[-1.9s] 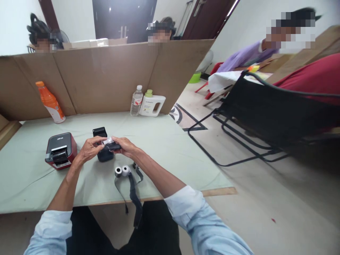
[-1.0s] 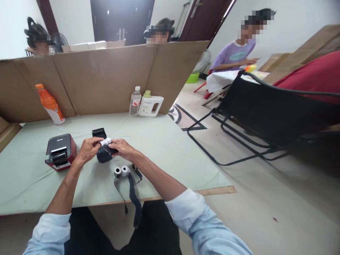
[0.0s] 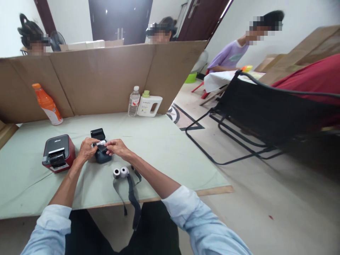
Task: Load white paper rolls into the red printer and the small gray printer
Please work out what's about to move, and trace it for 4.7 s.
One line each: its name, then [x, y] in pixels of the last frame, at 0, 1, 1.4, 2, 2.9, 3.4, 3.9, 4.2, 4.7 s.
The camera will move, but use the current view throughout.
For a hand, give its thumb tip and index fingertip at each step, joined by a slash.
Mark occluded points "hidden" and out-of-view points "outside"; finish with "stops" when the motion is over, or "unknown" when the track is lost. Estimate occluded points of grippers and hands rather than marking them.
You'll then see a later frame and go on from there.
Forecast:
left hand: [95, 146]/[100, 143] [97, 143]/[99, 145] [96, 139]/[94, 136] [93, 137]/[90, 132] [95, 158]/[98, 146] [102, 162]/[98, 147] stops
right hand: [106, 149]/[104, 147] [103, 146]/[102, 146] [102, 150]/[102, 148] [104, 150]/[106, 152] [106, 153]/[105, 155] [108, 154]/[104, 145] [105, 156]/[103, 146] [106, 155]/[103, 141] [105, 156]/[103, 142]

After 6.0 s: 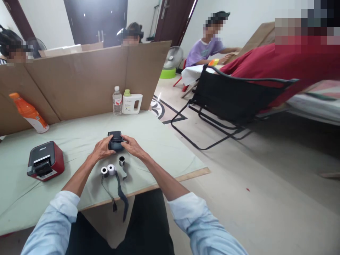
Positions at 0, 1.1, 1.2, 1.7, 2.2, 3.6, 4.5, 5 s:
red printer with black lid: [46, 161] [46, 161] [46, 161] [46, 161] [46, 161] [83, 152] stops
paper roll with short black strip: [105, 171] [98, 174] [97, 175] [98, 178] [94, 180] stops
left hand: [114, 152]/[113, 136] [100, 178]/[101, 176] [98, 179]/[100, 177] [101, 184]/[101, 172] [42, 169]/[24, 162] [85, 163]/[78, 149] [79, 162]/[78, 156] [79, 162]/[77, 157]
right hand: [121, 144]/[118, 136] [115, 165]/[114, 158] [109, 173]/[110, 162] [110, 177]/[110, 176] [86, 175]/[83, 162] [92, 162]/[89, 150] [96, 161]/[90, 148] [94, 163]/[89, 149]

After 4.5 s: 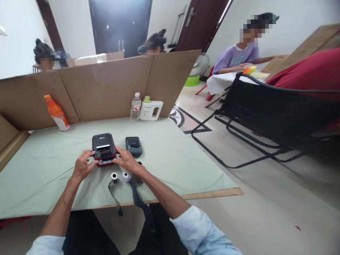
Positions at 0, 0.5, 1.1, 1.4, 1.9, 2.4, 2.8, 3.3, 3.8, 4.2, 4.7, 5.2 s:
paper roll with wide black strip: hidden [104, 151] [103, 151] [101, 144] [99, 138] [90, 140] [79, 162] [109, 170] [155, 167] [159, 169] [151, 166] [150, 167]
left hand: [98, 160]/[96, 154] [97, 160]/[96, 154] [99, 155]/[100, 148] [100, 148]/[101, 146] [104, 146]/[104, 143] [89, 142]/[88, 140] [76, 159]/[80, 155] [106, 172]/[117, 167] [148, 170]/[158, 165] [141, 166]/[145, 156] [123, 179]/[123, 166] [121, 175]/[121, 174]
right hand: [113, 160]/[109, 147] [111, 162]/[108, 149] [110, 151]/[105, 147] [106, 139]/[102, 141] [102, 128]/[103, 134] [98, 139]/[97, 140] [94, 172]/[91, 173] [124, 215]/[117, 207] [152, 169]/[147, 163] [158, 167]/[153, 168] [151, 166]/[147, 166] [150, 169]/[146, 168]

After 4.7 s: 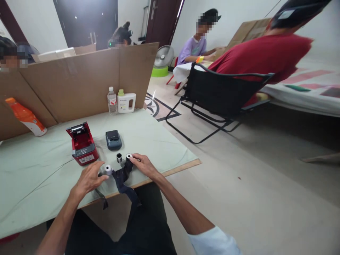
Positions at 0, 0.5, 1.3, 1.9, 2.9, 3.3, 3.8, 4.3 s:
paper roll with short black strip: [100, 173] [100, 173] [100, 173] [100, 173] [100, 173] [100, 173] [81, 177] [68, 169]
white paper roll with long dark strip: [108, 170] [104, 170] [97, 170] [96, 168] [96, 171] stops
black roll core with strip: [120, 158] [120, 158] [120, 158] [120, 158] [104, 168] [103, 172] stops
paper roll with wide black strip: [129, 158] [128, 159] [134, 159] [134, 159] [118, 163] [114, 166] [111, 168] [111, 168]
left hand: [105, 176]/[104, 163] [104, 172]/[104, 171] [94, 174]/[99, 166] [95, 171]/[99, 166] [103, 169]/[105, 173] [77, 172]/[85, 167] [87, 180]/[90, 174] [74, 171]/[72, 163]
right hand: [129, 158]/[126, 158] [128, 160]/[126, 160] [135, 163]/[131, 163] [135, 162]/[131, 162] [121, 167]/[116, 166] [116, 169]/[112, 161] [111, 164]/[108, 156] [80, 182]/[83, 186]

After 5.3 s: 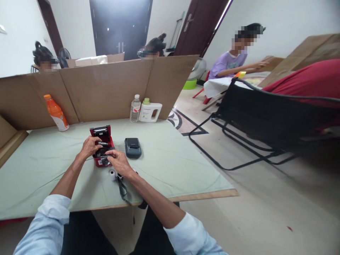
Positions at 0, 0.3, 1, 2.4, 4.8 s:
red printer with black lid: [103, 149] [103, 149] [103, 148] [104, 150] [86, 147]
left hand: [101, 146]/[103, 142] [101, 146]/[103, 143] [94, 139]/[90, 129] [99, 162]/[99, 147] [84, 159]/[78, 143]
right hand: [106, 158]/[104, 154] [106, 159]/[104, 155] [108, 162]/[105, 156] [119, 155]/[115, 149] [99, 153]/[92, 144]

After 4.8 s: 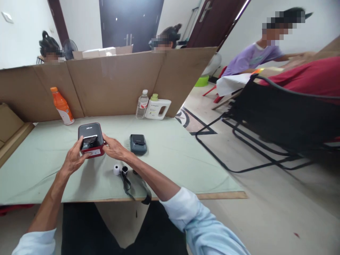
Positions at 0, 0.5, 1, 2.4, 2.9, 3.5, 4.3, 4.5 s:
small gray printer: [138, 144] [138, 144] [138, 144] [113, 146] stops
red printer with black lid: [91, 140] [76, 150] [72, 147] stops
left hand: [89, 152]/[83, 136] [75, 158]/[68, 145] [71, 157]/[61, 144] [109, 155]/[109, 145] [108, 149]/[109, 142] [110, 148]/[110, 144] [109, 150]/[111, 148] [110, 155]/[111, 144]
right hand: [104, 147]/[97, 138] [86, 154]/[81, 145] [88, 149]/[82, 143] [119, 146]/[117, 148] [119, 151]/[116, 145] [119, 152]/[117, 146] [118, 150]/[115, 148] [118, 151]/[115, 150]

